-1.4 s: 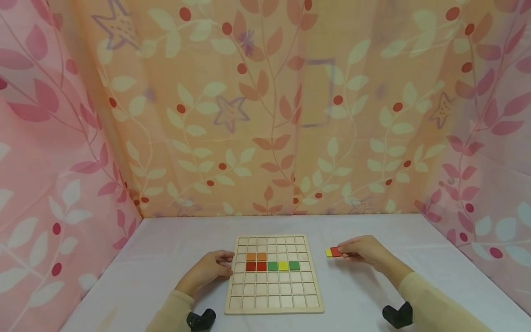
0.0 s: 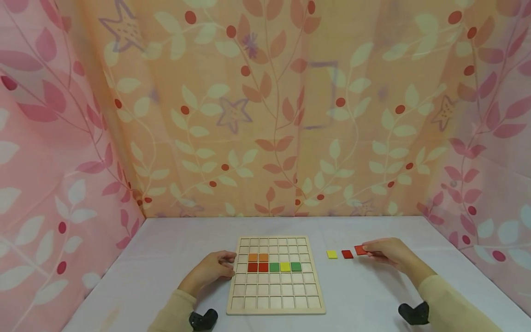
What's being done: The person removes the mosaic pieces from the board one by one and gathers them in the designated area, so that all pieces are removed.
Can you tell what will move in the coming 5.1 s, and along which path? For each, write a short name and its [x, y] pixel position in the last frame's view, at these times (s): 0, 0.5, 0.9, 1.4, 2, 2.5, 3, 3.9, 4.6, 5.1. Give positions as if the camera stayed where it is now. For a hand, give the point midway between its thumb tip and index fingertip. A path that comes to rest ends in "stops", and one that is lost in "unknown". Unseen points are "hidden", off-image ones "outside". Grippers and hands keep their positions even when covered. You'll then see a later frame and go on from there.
right hand: [363, 248] [365, 248] [364, 249] [365, 251] [365, 251] [364, 252] [365, 252] [350, 241] [321, 244] [303, 245]

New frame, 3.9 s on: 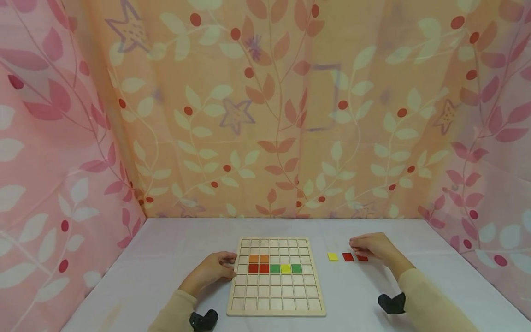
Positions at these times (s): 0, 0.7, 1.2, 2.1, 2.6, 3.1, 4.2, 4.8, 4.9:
right hand: [351, 243] [322, 246] [304, 247] [281, 250] [274, 253] [269, 256] [265, 259] stops

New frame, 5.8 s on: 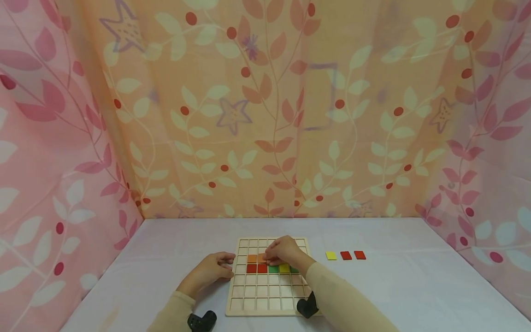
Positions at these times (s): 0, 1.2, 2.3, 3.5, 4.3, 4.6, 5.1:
orange square tile: [262, 257] [281, 252] [303, 250] [329, 246] [344, 244] [350, 244] [361, 245]
right hand: [263, 256] [282, 251] [305, 248] [332, 244] [346, 243] [354, 242] [365, 244]

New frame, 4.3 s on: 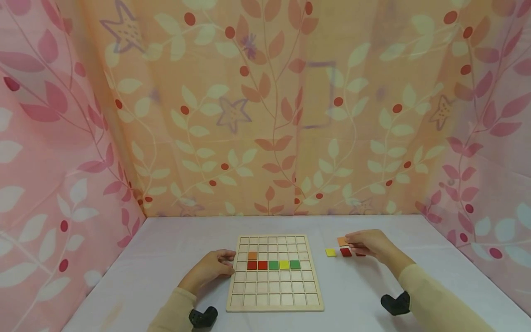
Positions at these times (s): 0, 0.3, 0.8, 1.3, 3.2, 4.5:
orange square tile: [343, 241] [349, 241] [360, 242] [369, 245] [373, 251] [373, 252]
right hand: [346, 240] [353, 240] [364, 241] [373, 243] [380, 247] [309, 241]

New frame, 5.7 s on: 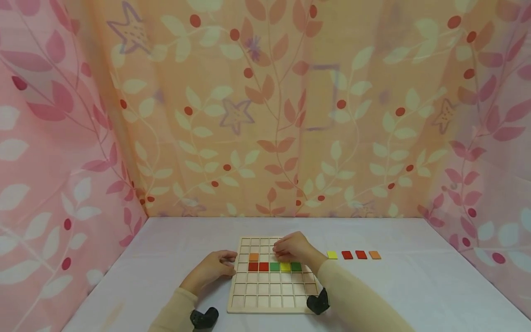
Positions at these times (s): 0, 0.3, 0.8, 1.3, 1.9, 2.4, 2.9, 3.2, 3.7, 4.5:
orange square tile: [254, 257] [254, 257] [254, 257] [254, 257] [254, 257] [254, 256] [253, 256] [259, 253] [283, 250] [319, 247]
right hand: [272, 249] [265, 251] [257, 253] [255, 254] [254, 256] [254, 255] [254, 254] [259, 252] [283, 247] [319, 244]

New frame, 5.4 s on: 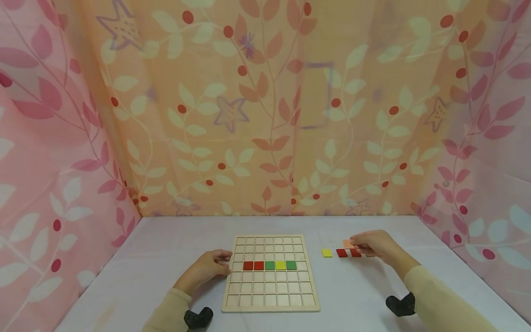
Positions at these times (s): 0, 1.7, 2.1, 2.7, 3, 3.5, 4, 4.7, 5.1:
orange square tile: [349, 243] hidden hidden hidden hidden [383, 251] stops

